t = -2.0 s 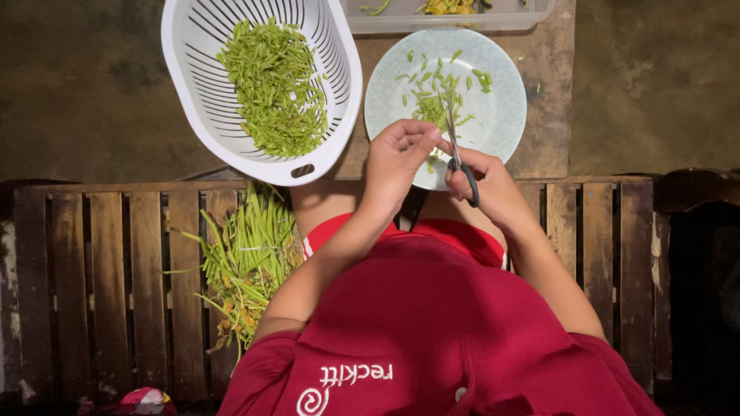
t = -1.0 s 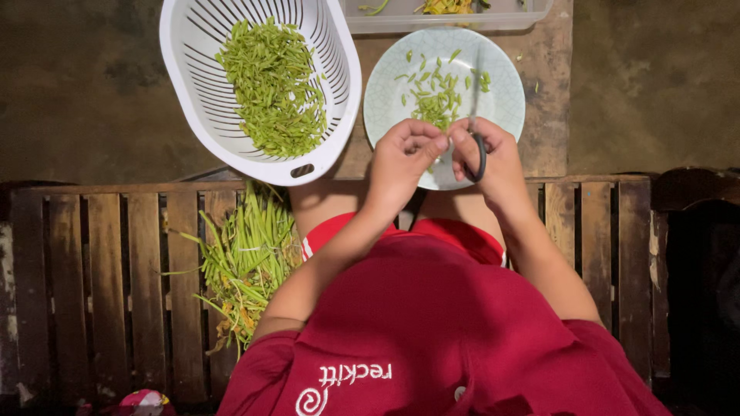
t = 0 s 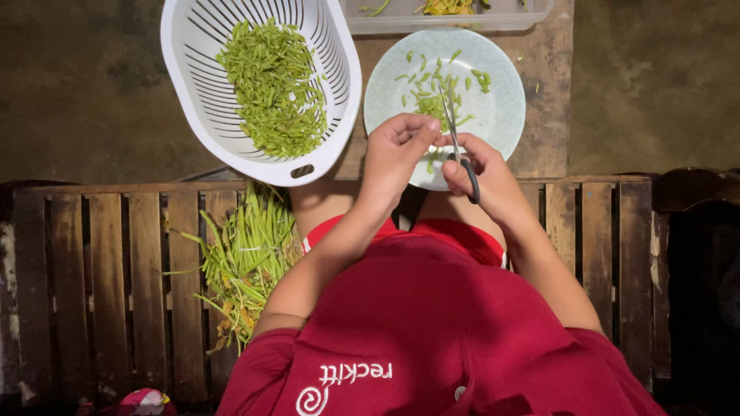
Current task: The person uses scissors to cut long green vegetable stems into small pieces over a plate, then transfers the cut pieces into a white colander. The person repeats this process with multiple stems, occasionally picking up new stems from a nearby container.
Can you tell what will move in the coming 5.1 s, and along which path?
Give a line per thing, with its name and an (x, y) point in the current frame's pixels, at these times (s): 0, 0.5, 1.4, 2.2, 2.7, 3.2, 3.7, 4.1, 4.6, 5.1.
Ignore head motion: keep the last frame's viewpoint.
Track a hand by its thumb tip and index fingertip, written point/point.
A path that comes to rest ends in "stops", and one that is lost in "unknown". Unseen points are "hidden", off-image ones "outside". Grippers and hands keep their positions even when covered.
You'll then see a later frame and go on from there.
black-handled scissors: (457, 151) (461, 151) (458, 162) (481, 145) (517, 96) (540, 13) (537, 21) (546, 18) (541, 20) (541, 25)
left hand: (433, 128)/(436, 126) (435, 130)/(437, 128) (440, 131)/(438, 132) (444, 133)/(435, 102) (487, 51)/(489, 13) outside outside outside outside outside
right hand: (446, 166)/(439, 148) (450, 171)/(450, 160) (448, 182)/(453, 164) (460, 173)/(469, 146) (503, 102)/(506, 74) (531, 22)/(522, 9) (528, 33)/(523, 17) (534, 30)/(530, 13) (529, 34)/(525, 18) (525, 40)/(525, 23)

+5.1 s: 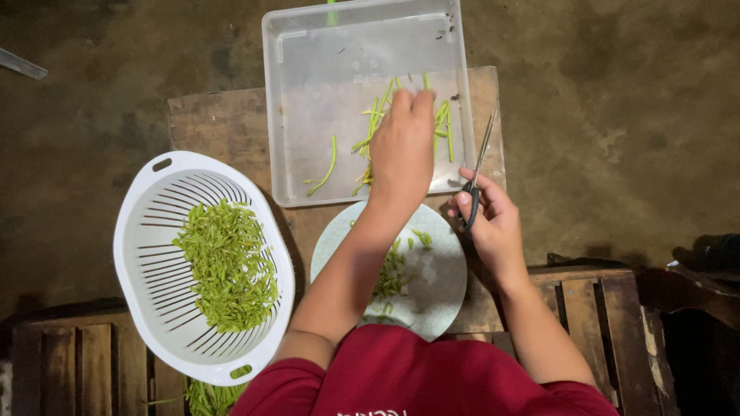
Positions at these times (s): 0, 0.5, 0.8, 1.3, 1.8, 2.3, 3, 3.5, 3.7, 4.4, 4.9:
black-handled scissors: (474, 180) (475, 179) (477, 178) (480, 190) (442, 273) (421, 301) (422, 298) (438, 264) (438, 267) (414, 293) (415, 297)
green vegetable stem: hidden hidden (406, 95) (389, 128) (398, 228) (401, 277) (398, 270) (412, 292) (409, 291) (394, 271) (396, 270)
left hand: (425, 119)/(428, 99) (424, 142)/(414, 82) (410, 152)/(411, 93) (395, 135)/(391, 115) (396, 245)/(396, 229) (396, 281)/(397, 270) (395, 274)/(394, 263) (408, 303)/(406, 296) (403, 298)/(404, 291) (389, 271)/(389, 266) (393, 274)/(393, 267)
right hand: (460, 197)/(462, 174) (461, 195)/(462, 172) (464, 191)/(466, 172) (466, 207)/(469, 182) (439, 298)/(434, 256) (416, 322)/(411, 284) (414, 320)/(412, 282) (415, 278)/(426, 253) (417, 284)/(425, 255) (404, 319)/(402, 271) (412, 322)/(402, 277)

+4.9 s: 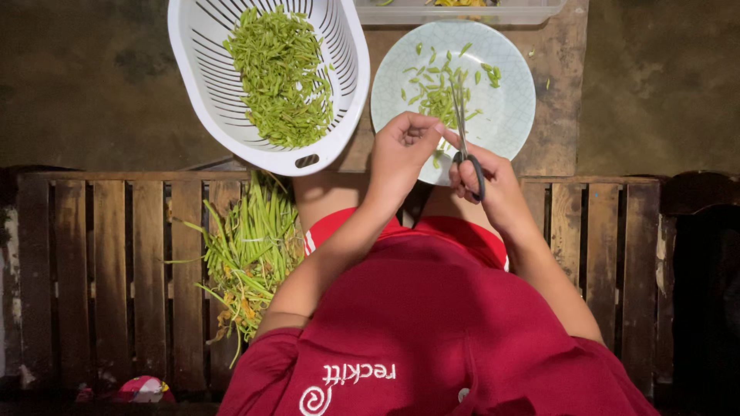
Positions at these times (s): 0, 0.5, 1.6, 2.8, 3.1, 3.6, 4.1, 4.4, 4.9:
black-handled scissors: (464, 148) (459, 153) (465, 152) (473, 148) (462, 154) (469, 156) (480, 155) (507, 141) (531, 84)
left hand: (439, 130)/(438, 126) (440, 128)/(439, 125) (443, 128)/(436, 122) (435, 121)/(438, 117) (442, 123)/(443, 122) (441, 125)/(441, 122) (443, 126)/(440, 124) (425, 110)/(425, 91) (487, 28)/outside
right hand: (463, 165)/(448, 135) (453, 173)/(445, 139) (453, 174)/(449, 143) (460, 167)/(460, 135) (451, 175)/(448, 142) (457, 177)/(456, 141) (468, 176)/(464, 140) (514, 147)/(494, 138) (528, 96)/(523, 83)

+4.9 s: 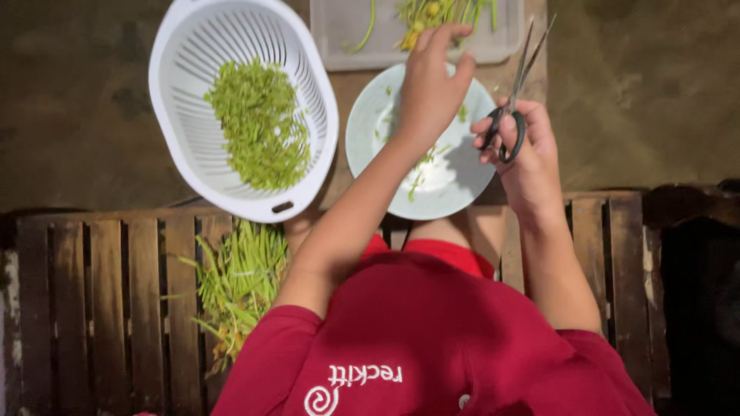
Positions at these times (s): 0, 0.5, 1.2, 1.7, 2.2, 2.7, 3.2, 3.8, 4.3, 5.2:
black-handled scissors: (510, 106) outside (514, 0) (525, 88) (466, 138) (447, 173) (447, 172) (449, 175) (470, 130) (449, 174)
green vegetable stem: hidden outside outside outside (441, 166) (417, 167) (417, 167) (417, 164) (438, 160) (430, 149)
left hand: (467, 55)/(464, 29) outside outside (467, 25)/outside (437, 180)/(439, 171) (421, 151)/(427, 151) (423, 149)/(428, 151) (422, 149)/(427, 149) (434, 168)/(435, 167) (429, 150)/(432, 151)
right hand: (507, 118)/(503, 105) (518, 15)/(525, 2) (501, 18)/(508, 0) (514, 111)/(520, 84) (445, 155)/(461, 131) (445, 188)/(441, 175) (446, 189)/(441, 178) (445, 193)/(444, 178) (447, 139)/(464, 118) (441, 193)/(434, 176)

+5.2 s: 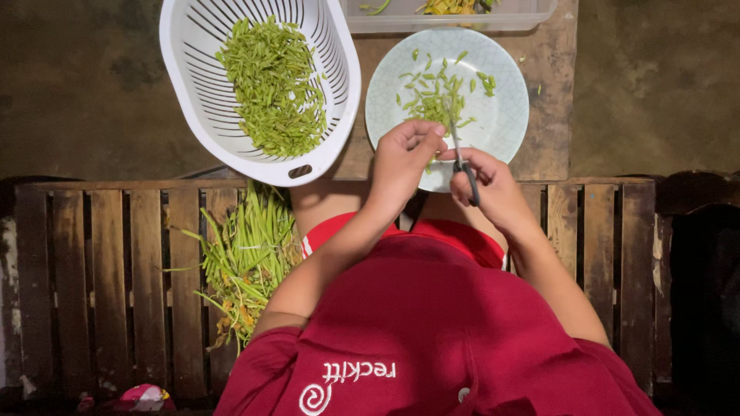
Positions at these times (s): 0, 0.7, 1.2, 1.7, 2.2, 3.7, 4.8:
black-handled scissors: (459, 157) (463, 160) (483, 139) (500, 127) (466, 149) (453, 181) (498, 125)
green vegetable stem: (441, 132) (441, 129) (450, 142) (455, 141) (449, 128) (443, 146) (454, 151)
left hand: (439, 133)/(442, 133) (438, 130)/(443, 130) (442, 143)/(443, 142) (443, 150)/(445, 149) (445, 126)/(448, 129) (439, 147)/(442, 149) (445, 162)/(447, 157)
right hand: (451, 176)/(443, 160) (457, 183)/(442, 154) (461, 155)/(466, 127) (482, 138)/(481, 117) (462, 170)/(450, 136) (451, 205)/(436, 162) (462, 140)/(477, 110)

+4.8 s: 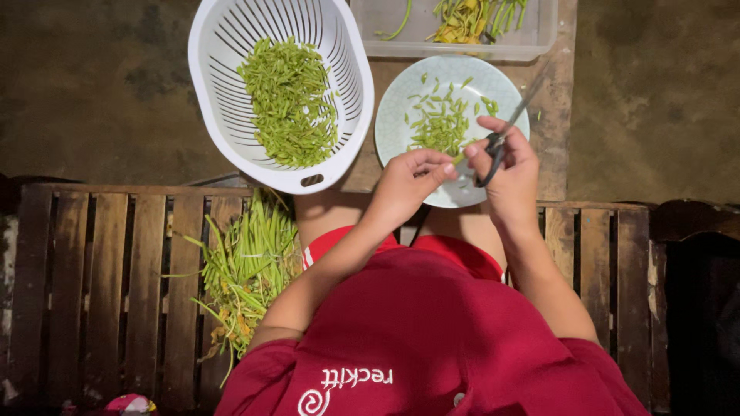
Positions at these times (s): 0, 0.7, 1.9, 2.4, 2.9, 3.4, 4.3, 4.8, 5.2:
black-handled scissors: (502, 134) (470, 165) (498, 137) (477, 157) (466, 170) (467, 168) stops
green vegetable stem: (458, 158) (442, 147) (458, 149) (447, 140) stops
left hand: (448, 168)/(450, 164) (438, 144)/(440, 143) (451, 157)/(449, 150) (444, 142)/(445, 136) (445, 143)/(447, 139) stops
right hand: (466, 147)/(481, 119) (454, 183)/(452, 154) (470, 148)/(480, 125) (483, 172)/(457, 143) (459, 186)/(449, 156) (458, 187)/(452, 154) (456, 186)/(446, 161) (466, 178)/(455, 154) (464, 185)/(452, 156)

